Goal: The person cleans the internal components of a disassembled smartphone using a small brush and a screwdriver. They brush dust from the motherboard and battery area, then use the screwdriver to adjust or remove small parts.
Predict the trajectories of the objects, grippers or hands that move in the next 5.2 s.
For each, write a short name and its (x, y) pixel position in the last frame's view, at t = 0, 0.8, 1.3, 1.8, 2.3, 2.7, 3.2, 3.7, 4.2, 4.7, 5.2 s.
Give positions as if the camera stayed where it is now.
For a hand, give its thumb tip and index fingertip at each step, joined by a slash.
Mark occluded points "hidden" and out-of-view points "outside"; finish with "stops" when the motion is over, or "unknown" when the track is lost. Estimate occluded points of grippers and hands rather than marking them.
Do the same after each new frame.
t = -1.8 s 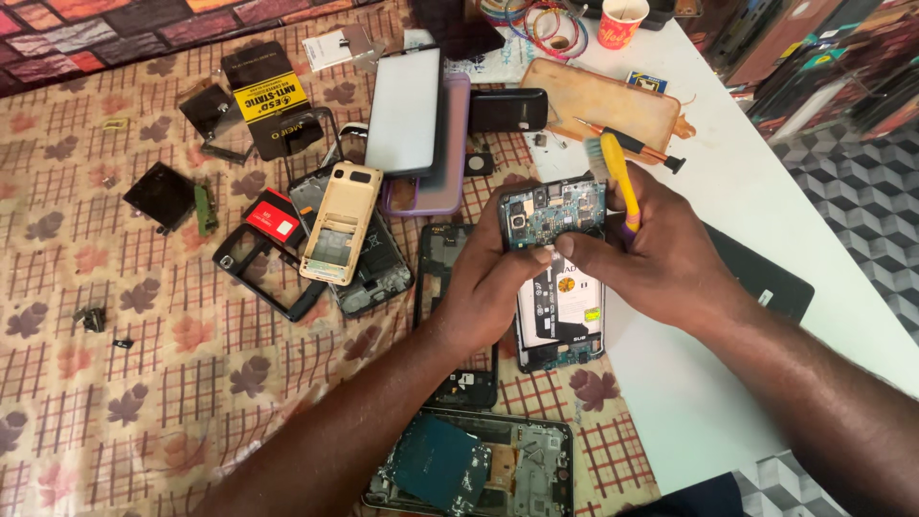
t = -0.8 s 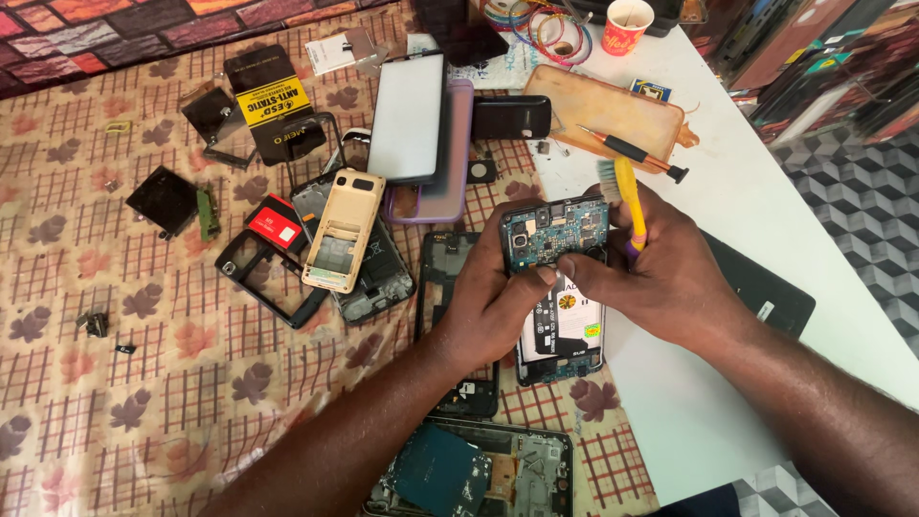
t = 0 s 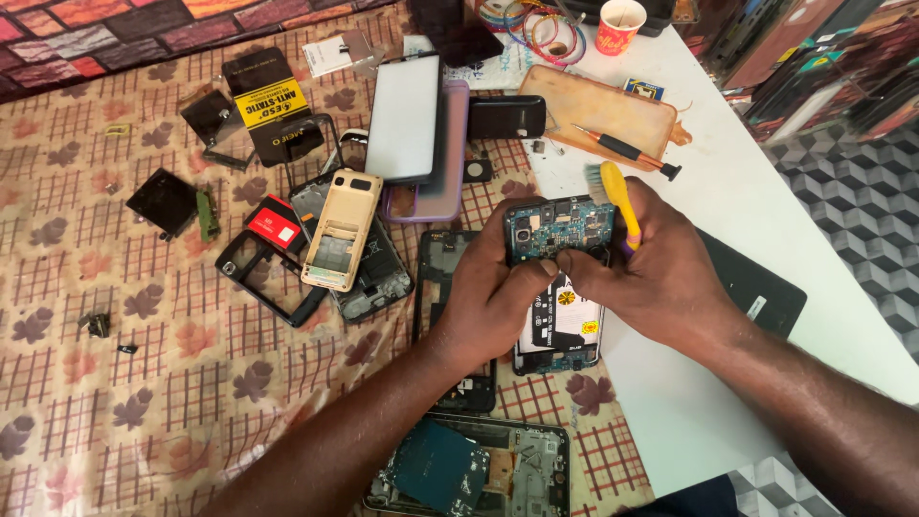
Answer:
opened smartphone with exposed battery and circuit board: (560, 286) (563, 287) (527, 264) (527, 269) (526, 271) (523, 265) (510, 242) (494, 254) stops
yellow and purple toothbrush: (630, 227) (632, 221) (713, 134) (623, 183) (602, 207) (616, 217) stops
left hand: (543, 265)/(537, 200) (544, 275)/(553, 206) (504, 229)/(503, 190) (509, 238)/(509, 199) (507, 238)/(507, 195) (498, 232)/(498, 193) (470, 208)/(463, 180) (434, 188)/(514, 180) (430, 189)/(472, 155) (433, 190)/(500, 185) (423, 193)/(477, 165)
right hand: (566, 264)/(570, 201) (570, 265)/(572, 200) (677, 167)/(695, 101) (620, 204)/(618, 156) (607, 209)/(615, 184) (643, 173)/(645, 149) (581, 315)/(574, 288) (557, 313)/(541, 282) (548, 325)/(556, 304) (569, 329)/(550, 305) (570, 324)/(558, 293)

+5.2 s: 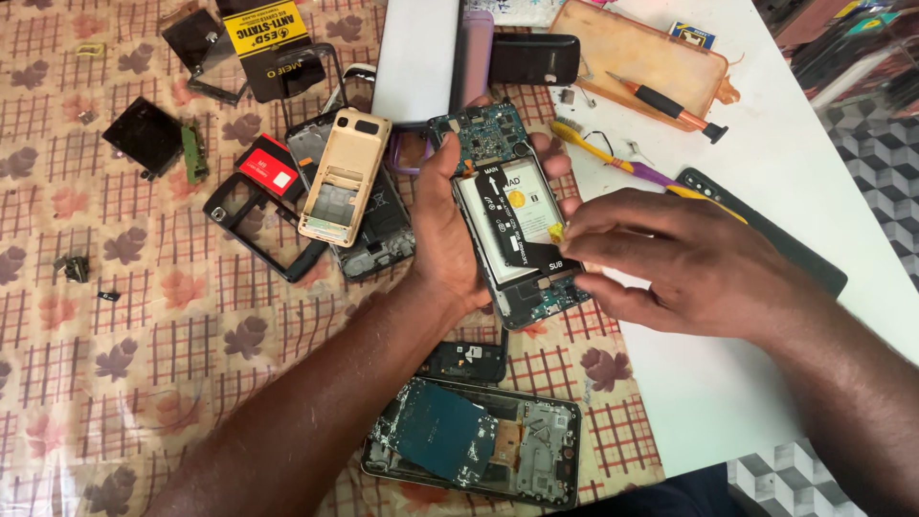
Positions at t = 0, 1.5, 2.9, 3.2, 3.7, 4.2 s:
opened smartphone with exposed battery and circuit board: (511, 215) (551, 232) (549, 228) (570, 254) (549, 228) (543, 226)
left hand: (442, 136)/(503, 107) (537, 203)/(557, 134) (552, 182)/(530, 112) (609, 239)/(569, 113) (559, 178)/(571, 136) (537, 164)/(550, 132)
right hand: (590, 289)/(581, 255) (580, 245)/(581, 203) (622, 223)/(614, 210) (641, 162)/(642, 139) (753, 103)/(763, 96) (698, 130)/(704, 105)

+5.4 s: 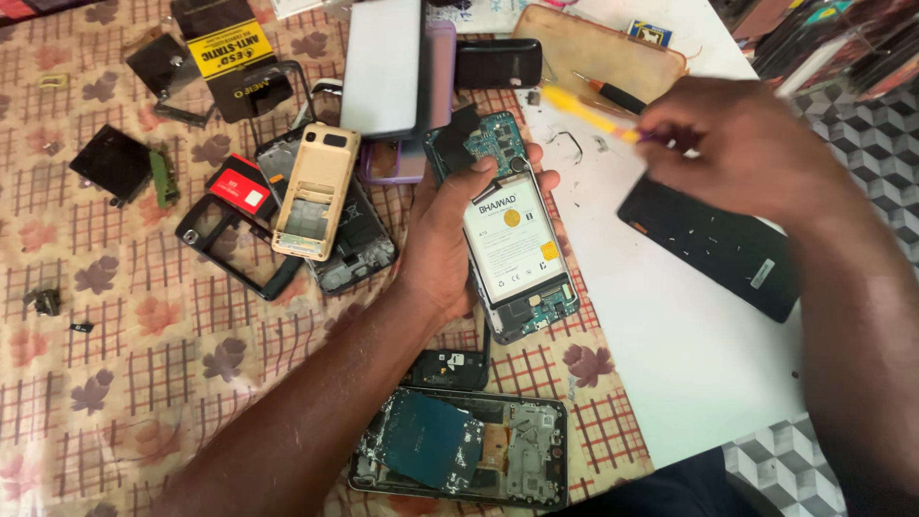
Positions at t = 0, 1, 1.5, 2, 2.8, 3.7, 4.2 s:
yellow and purple toothbrush: (636, 138) (629, 263) (621, 267) (614, 282) (610, 301) (626, 287) (623, 296)
left hand: (488, 160)/(507, 137) (471, 148)/(514, 126) (469, 150)/(520, 131) (474, 156)/(525, 136) (472, 158)/(511, 128) (496, 177)/(526, 120) (488, 173)/(519, 118)
right hand: (647, 157)/(653, 136) (648, 285)/(637, 258) (618, 293)/(622, 264) (626, 305)/(623, 266) (624, 315)/(624, 278) (639, 298)/(649, 267) (628, 308)/(637, 279)

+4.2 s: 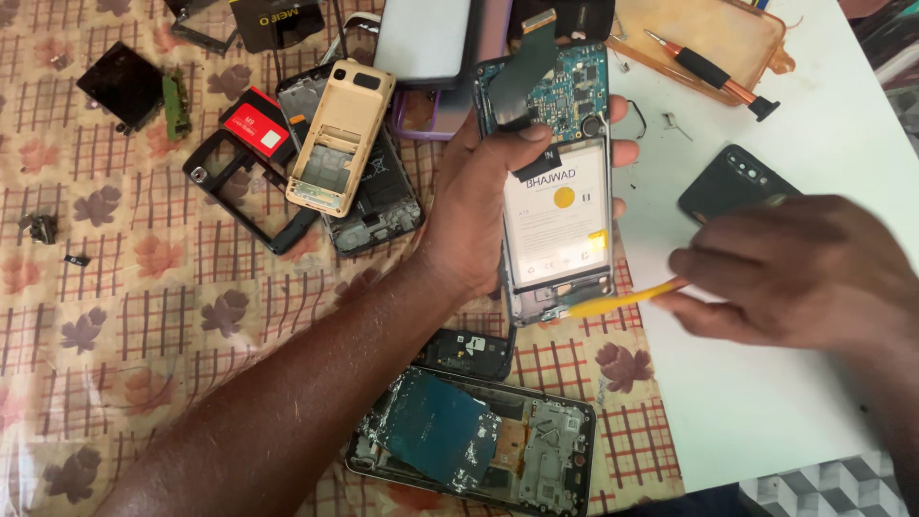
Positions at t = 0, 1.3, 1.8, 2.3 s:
yellow and purple toothbrush: (675, 286) (704, 264) (690, 270) (680, 280)
right hand: (669, 301)/(683, 272) (694, 273)/(711, 232) (696, 287)/(699, 254) (690, 283)/(679, 254)

